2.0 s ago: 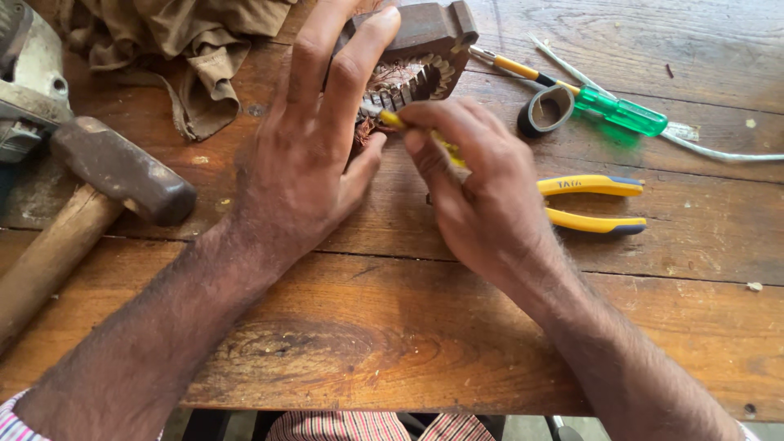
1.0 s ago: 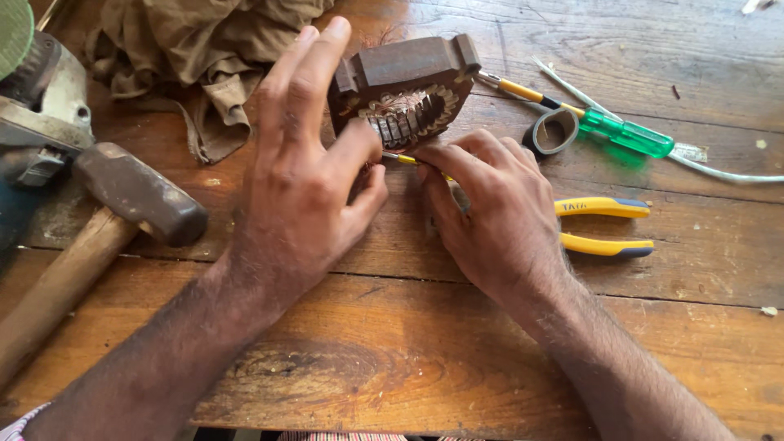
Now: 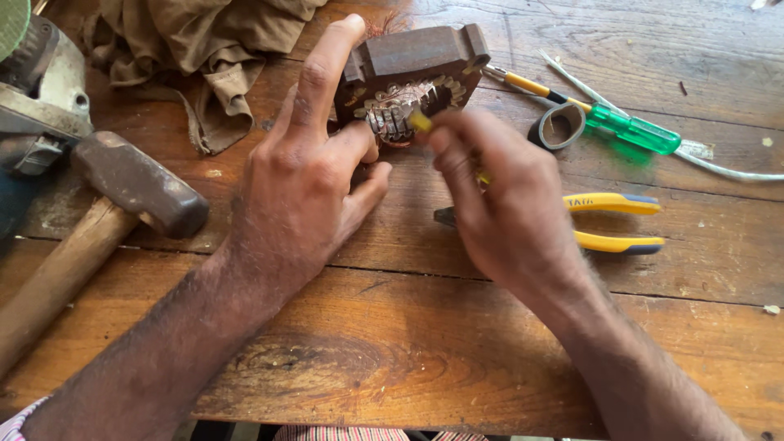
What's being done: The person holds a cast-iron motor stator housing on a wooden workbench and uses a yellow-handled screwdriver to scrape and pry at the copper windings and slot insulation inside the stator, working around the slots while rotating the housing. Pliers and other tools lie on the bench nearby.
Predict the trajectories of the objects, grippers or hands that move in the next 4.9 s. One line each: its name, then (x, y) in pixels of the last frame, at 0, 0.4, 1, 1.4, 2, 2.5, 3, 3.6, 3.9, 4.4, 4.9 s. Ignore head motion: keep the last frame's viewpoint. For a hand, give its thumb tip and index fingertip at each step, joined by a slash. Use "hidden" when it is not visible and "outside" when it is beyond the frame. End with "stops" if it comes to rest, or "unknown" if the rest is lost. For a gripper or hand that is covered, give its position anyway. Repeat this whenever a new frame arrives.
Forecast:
cast-iron motor stator: (408, 82) (408, 84) (408, 82) (400, 84) (391, 83) (393, 85) (389, 87) (391, 90) (387, 91) (382, 88) (379, 88)
yellow-handled screwdriver: (429, 129) (451, 155) (422, 190) (412, 193) stops
left hand: (385, 168)/(359, 161) (389, 136)/(327, 47) (377, 112)/(375, 100) (388, 118)/(383, 87) (374, 129)/(371, 107) (381, 116)/(374, 95) (386, 124)/(372, 108) (396, 113)/(386, 96) (387, 109)/(383, 96) (371, 116)/(341, 103) (364, 117)/(354, 104)
right hand: (433, 140)/(430, 137) (422, 161)/(434, 139) (402, 197)/(394, 129) (396, 208)/(389, 136) (393, 209)/(390, 129) (393, 210)/(386, 129) (402, 204)/(389, 142) (407, 197)/(397, 146) (402, 201)/(397, 154) stops

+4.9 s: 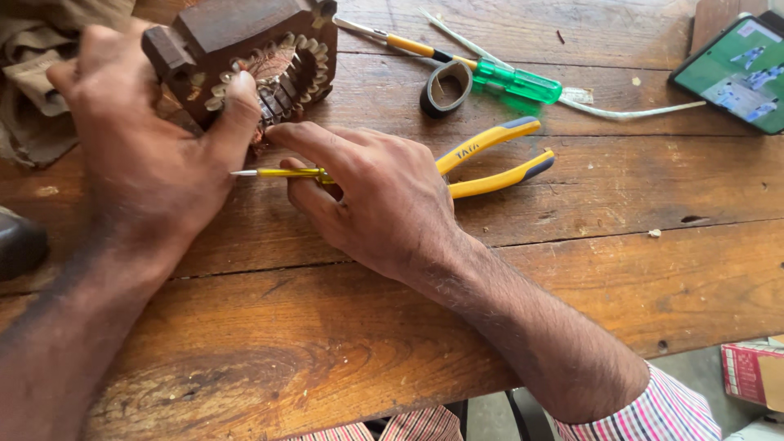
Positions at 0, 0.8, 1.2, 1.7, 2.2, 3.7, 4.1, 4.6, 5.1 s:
cast-iron motor stator: (245, 59) (244, 63) (247, 63) (246, 57) (245, 54) (257, 57) stops
yellow-handled screwdriver: (303, 173) (302, 173) (680, 15) (697, 60) (698, 57) (434, 103) (430, 105) (427, 102) (329, 144)
left hand: (234, 94)/(219, 81) (225, 93)/(220, 68) (227, 91)/(217, 73) (238, 86)/(220, 81) (239, 84)/(209, 74) (228, 78)/(218, 57) (227, 63)/(220, 59) (225, 65)/(208, 61) (257, 70)/(249, 46)
right hand: (294, 183)/(275, 134) (286, 178)/(266, 126) outside (752, 10)/(743, 0) (746, 16)/outside (397, 62)/(384, 54) (386, 66)/(378, 58) (378, 65)/(372, 68) (324, 163)/(312, 128)

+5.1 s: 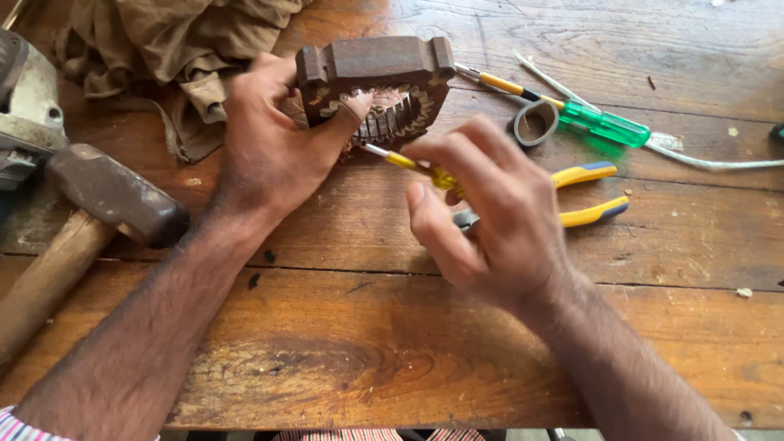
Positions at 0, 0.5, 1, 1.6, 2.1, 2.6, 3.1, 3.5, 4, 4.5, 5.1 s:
cast-iron motor stator: (374, 89) (374, 89) (375, 89) (378, 90) (378, 89) (374, 93) (376, 95) (372, 88) (354, 96) (372, 97) (375, 97)
yellow-handled screwdriver: (425, 170) (408, 166) (409, 171) (411, 153) (424, 144) (408, 149) (386, 135) (401, 123) (400, 142) (434, 145) (426, 152)
left hand: (367, 101)/(364, 80) (363, 101)/(357, 78) (367, 102)/(343, 71) (352, 94)/(350, 84) (357, 94)/(350, 79) (361, 104)/(352, 88) (364, 109)/(354, 93) (359, 105)/(344, 96) (356, 115)/(347, 104) (363, 151)/(339, 89) (377, 170)/(358, 98)
right hand: (418, 187)/(411, 155) (407, 181)/(399, 149) (403, 181)/(395, 151) (418, 179)/(403, 129) (428, 161)/(432, 132) (410, 165)/(401, 123) (411, 167)/(383, 122) (417, 153)/(389, 97) (407, 167)/(405, 117) (425, 160)/(429, 114) (418, 171)/(422, 130)

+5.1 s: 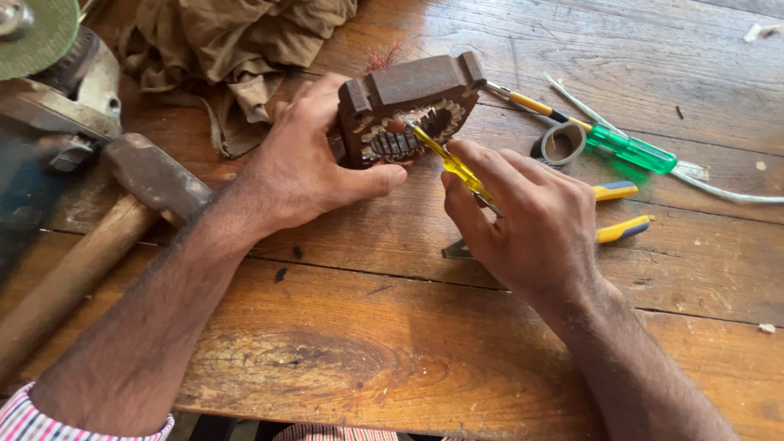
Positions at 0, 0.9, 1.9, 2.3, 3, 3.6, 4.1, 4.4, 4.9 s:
cast-iron motor stator: (409, 109) (410, 109) (412, 109) (412, 110) (385, 112) (390, 107) stops
yellow-handled screwdriver: (456, 164) (439, 160) (444, 159) (451, 156) (437, 167) (453, 154) (446, 160) stops
left hand: (405, 178)/(392, 108) (406, 189)/(399, 119) (403, 188)/(392, 129) (406, 183)/(385, 105) (389, 191)/(375, 120) (385, 173)/(389, 136) (376, 163)/(367, 149) (393, 154)/(376, 133) (396, 130)/(374, 123)
right hand: (446, 182)/(453, 143) (437, 174)/(437, 145) (443, 173)/(438, 141) (448, 171)/(444, 139) (430, 177)/(432, 159) (443, 166)/(442, 145) (436, 172)/(438, 150) stops

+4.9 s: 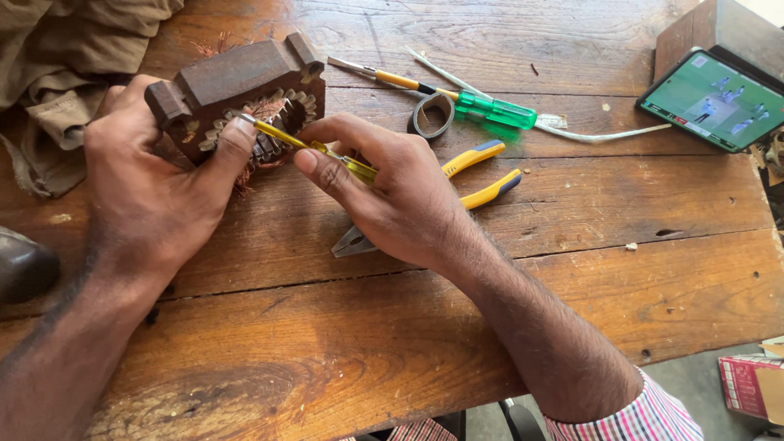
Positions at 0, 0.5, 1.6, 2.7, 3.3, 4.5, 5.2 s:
cast-iron motor stator: (240, 100) (240, 100) (237, 101) (243, 111) (267, 105) (241, 105) (251, 97)
yellow-handled screwdriver: (316, 149) (316, 151) (311, 153) (320, 161) (323, 164) (317, 149) (331, 152)
left hand: (253, 125)/(229, 121) (252, 129)/(230, 115) (246, 129)/(244, 109) (281, 196)/(228, 116) (275, 191)/(228, 106) (247, 186)/(224, 126) (259, 170)/(259, 112)
right hand: (300, 163)/(302, 142) (301, 165)/(302, 140) (298, 167)/(299, 140) (300, 176)/(307, 145) (308, 172)/(307, 151) (311, 162)/(312, 140) (316, 162)/(315, 137)

